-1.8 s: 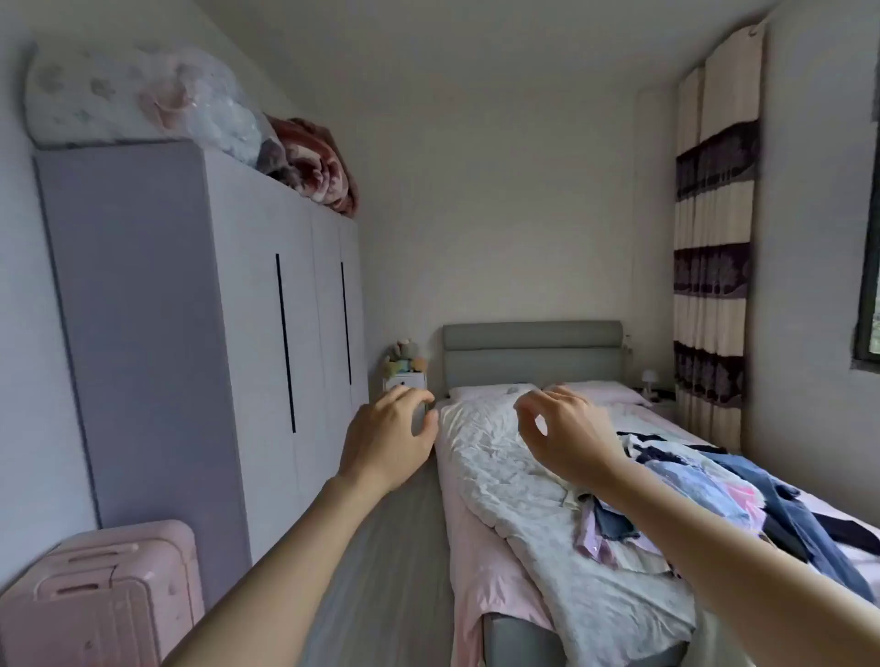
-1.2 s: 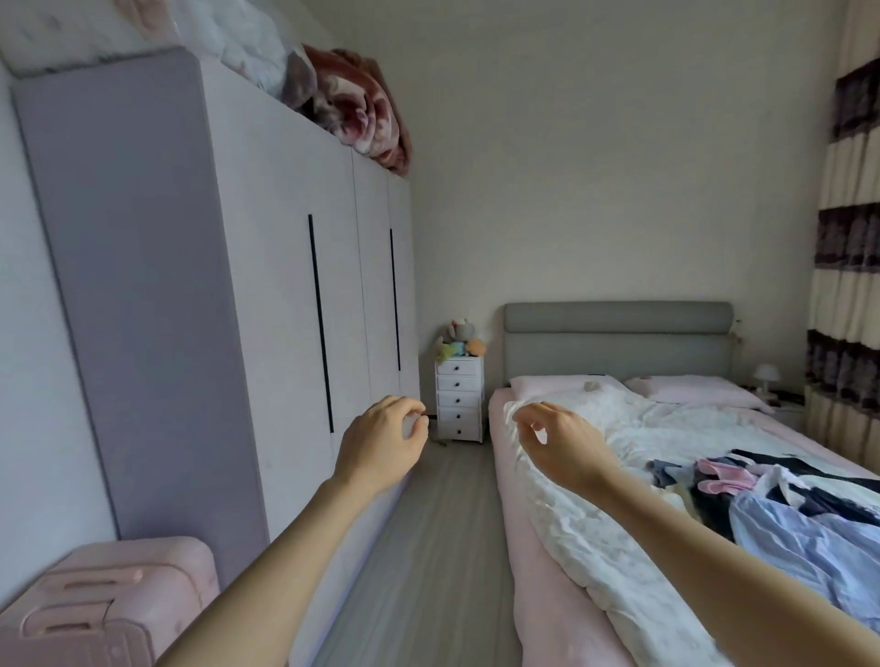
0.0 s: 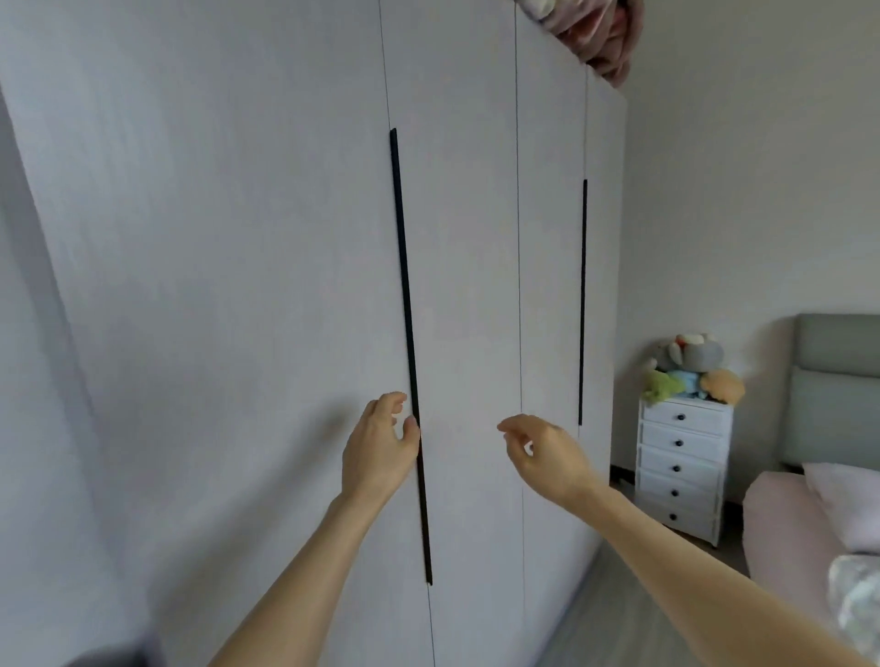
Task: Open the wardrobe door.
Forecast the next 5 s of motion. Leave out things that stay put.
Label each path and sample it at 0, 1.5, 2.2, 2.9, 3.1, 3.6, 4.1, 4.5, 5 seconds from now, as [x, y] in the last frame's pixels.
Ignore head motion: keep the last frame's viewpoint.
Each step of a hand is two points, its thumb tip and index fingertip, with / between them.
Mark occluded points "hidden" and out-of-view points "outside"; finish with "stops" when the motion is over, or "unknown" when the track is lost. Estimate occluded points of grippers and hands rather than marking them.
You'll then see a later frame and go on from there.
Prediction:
wardrobe door with black handle: [261, 358] [395, 401] [232, 592] [212, 479] stops
plain wardrobe door: [467, 337] [467, 337] [467, 337] [467, 337] [467, 337] [463, 255] [543, 296] [616, 309] [623, 283]
left hand: [407, 414]/[405, 393] [497, 430]/[511, 425] outside [412, 476]/[383, 444] [410, 378]/[385, 350] [435, 324]/[412, 300] [544, 345]/[560, 301] [631, 334]/[661, 288] [668, 321]/[682, 283]
right hand: [510, 433]/[496, 423] [513, 449]/[478, 445] outside [454, 410]/[425, 421] [460, 357]/[437, 361] [466, 356]/[444, 341] [577, 362]/[542, 341] [656, 343]/[642, 321] [691, 324]/[685, 320]

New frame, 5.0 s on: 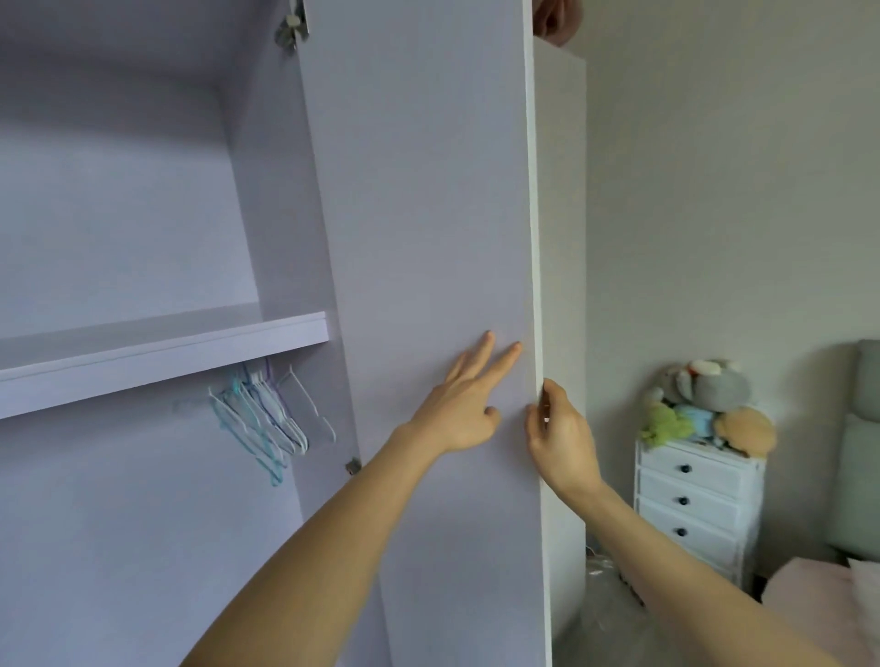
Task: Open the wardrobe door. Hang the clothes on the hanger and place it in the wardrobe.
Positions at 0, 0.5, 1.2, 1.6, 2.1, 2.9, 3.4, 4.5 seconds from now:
plain wardrobe door: [437, 337] [321, 544] stops
left hand: [488, 404]/[516, 342] [302, 484]/[306, 445] unknown
right hand: [537, 409]/[530, 399] [362, 489]/[348, 469] unknown

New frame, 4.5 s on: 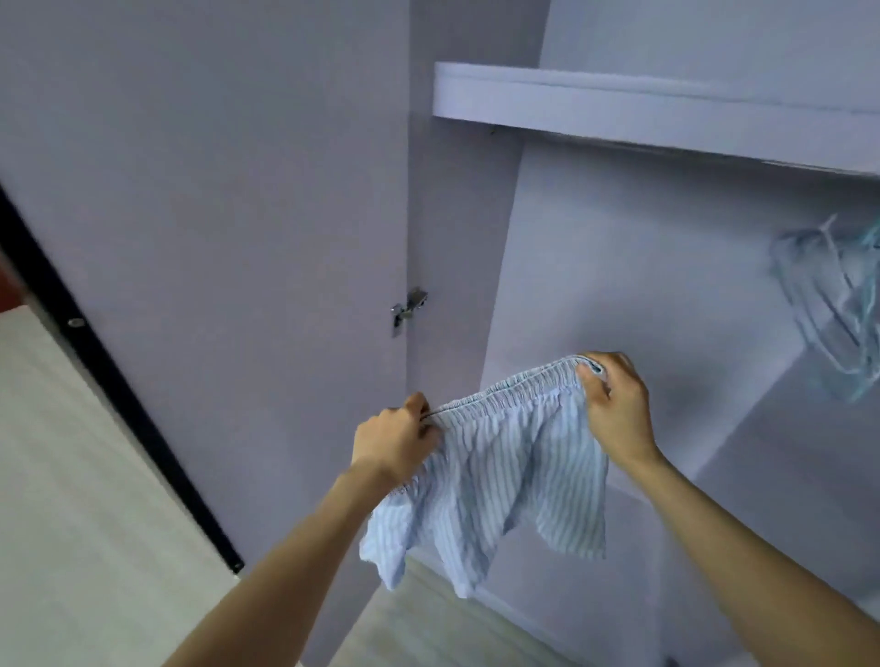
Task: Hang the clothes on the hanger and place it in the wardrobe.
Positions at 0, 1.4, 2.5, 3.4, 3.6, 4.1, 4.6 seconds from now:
blue striped shorts: [488, 468] [648, 387] [543, 495] [507, 467] [523, 473] [522, 431] [560, 425]
white wire hanger: hidden [803, 277] [677, 401] [598, 343] [572, 382] [602, 359] [608, 356]
left hand: [430, 416]/[418, 406] [677, 312]/[652, 311] [547, 376]/[535, 385] [512, 351]/[494, 367] [511, 342]/[506, 349] [438, 375]/[443, 377] [420, 350]/[413, 337]
right hand: [583, 368]/[575, 362] [781, 291]/[786, 295] [660, 417]/[661, 417] [646, 339]/[637, 362] [617, 355]/[606, 380] [647, 311]/[627, 325] [611, 323]/[602, 338]

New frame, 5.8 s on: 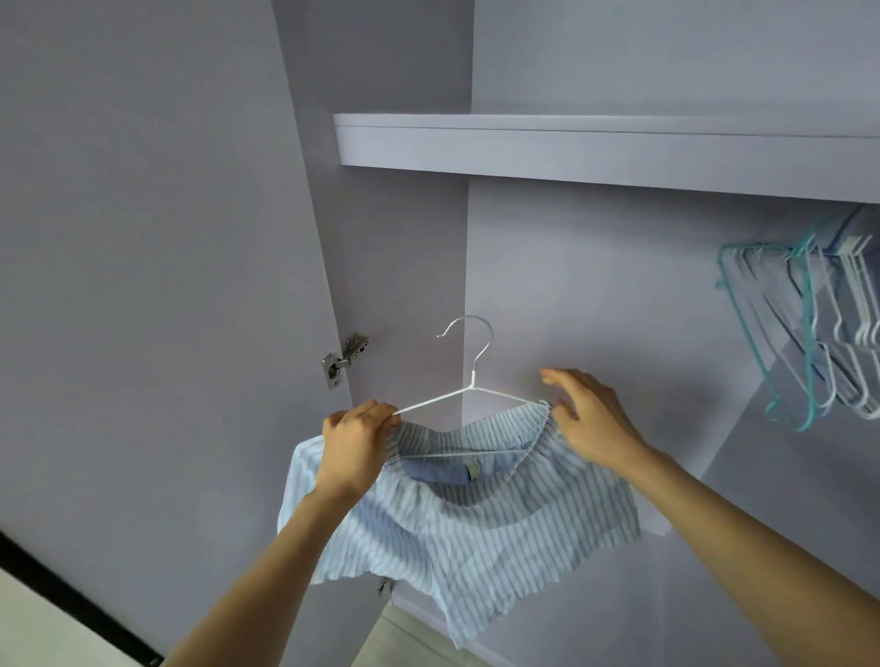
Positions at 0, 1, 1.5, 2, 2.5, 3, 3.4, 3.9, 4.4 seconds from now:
blue striped shorts: [461, 516] [510, 432] [454, 329] [454, 334] [432, 307] stops
white wire hanger: [472, 410] [477, 317] [457, 225] [451, 233] [443, 218] stops
left hand: [389, 410]/[395, 424] [376, 289]/[374, 260] [400, 207]/[397, 139] [374, 216]/[386, 150] [368, 271]/[384, 212] [250, 484]/[244, 434] outside unknown
right hand: [555, 400]/[542, 376] [515, 347]/[506, 322] [472, 273]/[470, 232] [442, 275]/[451, 247] [431, 300]/[428, 274] [354, 447]/[333, 439] outside unknown

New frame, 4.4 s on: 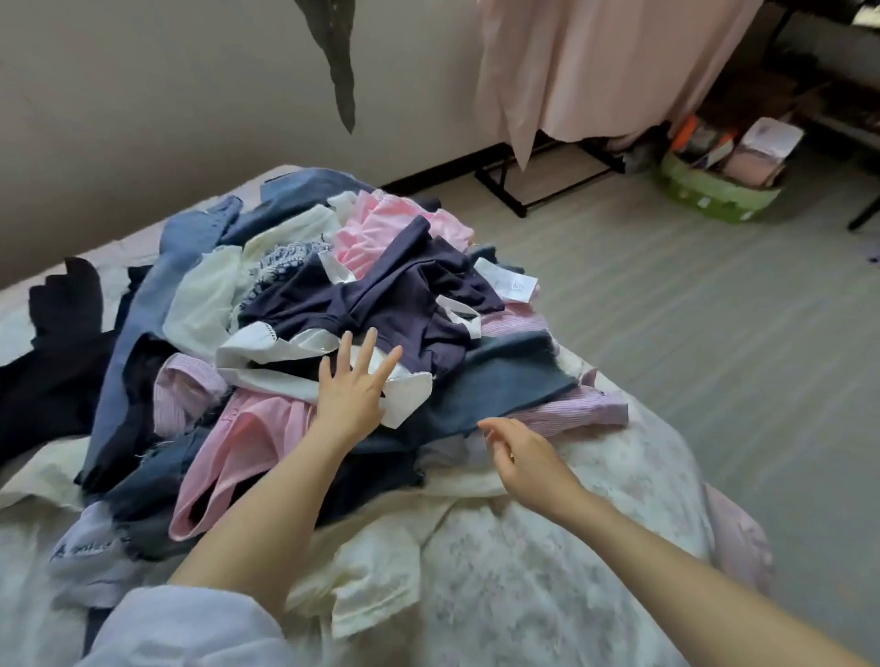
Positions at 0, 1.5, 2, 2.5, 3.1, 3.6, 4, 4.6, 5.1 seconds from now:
navy top with white collar: [371, 314] outside hidden hidden hidden hidden hidden hidden hidden

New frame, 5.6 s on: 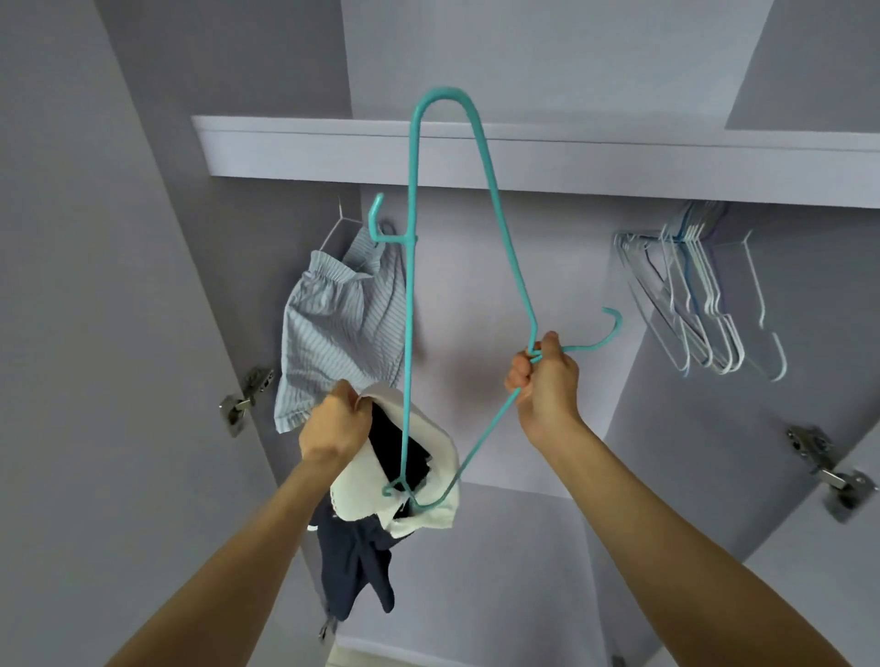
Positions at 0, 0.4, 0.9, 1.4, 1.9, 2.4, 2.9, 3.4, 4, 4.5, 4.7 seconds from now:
navy top with white collar: [378, 495] [381, 501] [382, 467] [417, 471] [411, 472] [427, 461] [398, 445] [401, 446] [447, 430] [440, 435] [435, 436]
teal hanger: [461, 330] [498, 335] [420, 381] [439, 367] [451, 380] [464, 370] [453, 384] [435, 380] [460, 361] [453, 377] [448, 370]
left hand: [363, 396]/[353, 410] [365, 375]/[353, 388] [356, 353]/[349, 365] [302, 373]/[309, 367] [313, 366]/[313, 365] [313, 384]/[316, 371] [279, 380]/[280, 376] [257, 382]/[257, 380] [303, 384]/[304, 387] [275, 380]/[275, 378] [284, 368]/[290, 373]
right hand: [545, 334]/[536, 352] [531, 327]/[527, 345] [515, 356]/[494, 375] [536, 347]/[526, 352] [541, 368]/[536, 382] [541, 348]/[531, 368] [485, 378]/[488, 372] [469, 369]/[461, 370] [508, 337]/[507, 342] [479, 367]/[470, 369] [475, 363]/[470, 368]

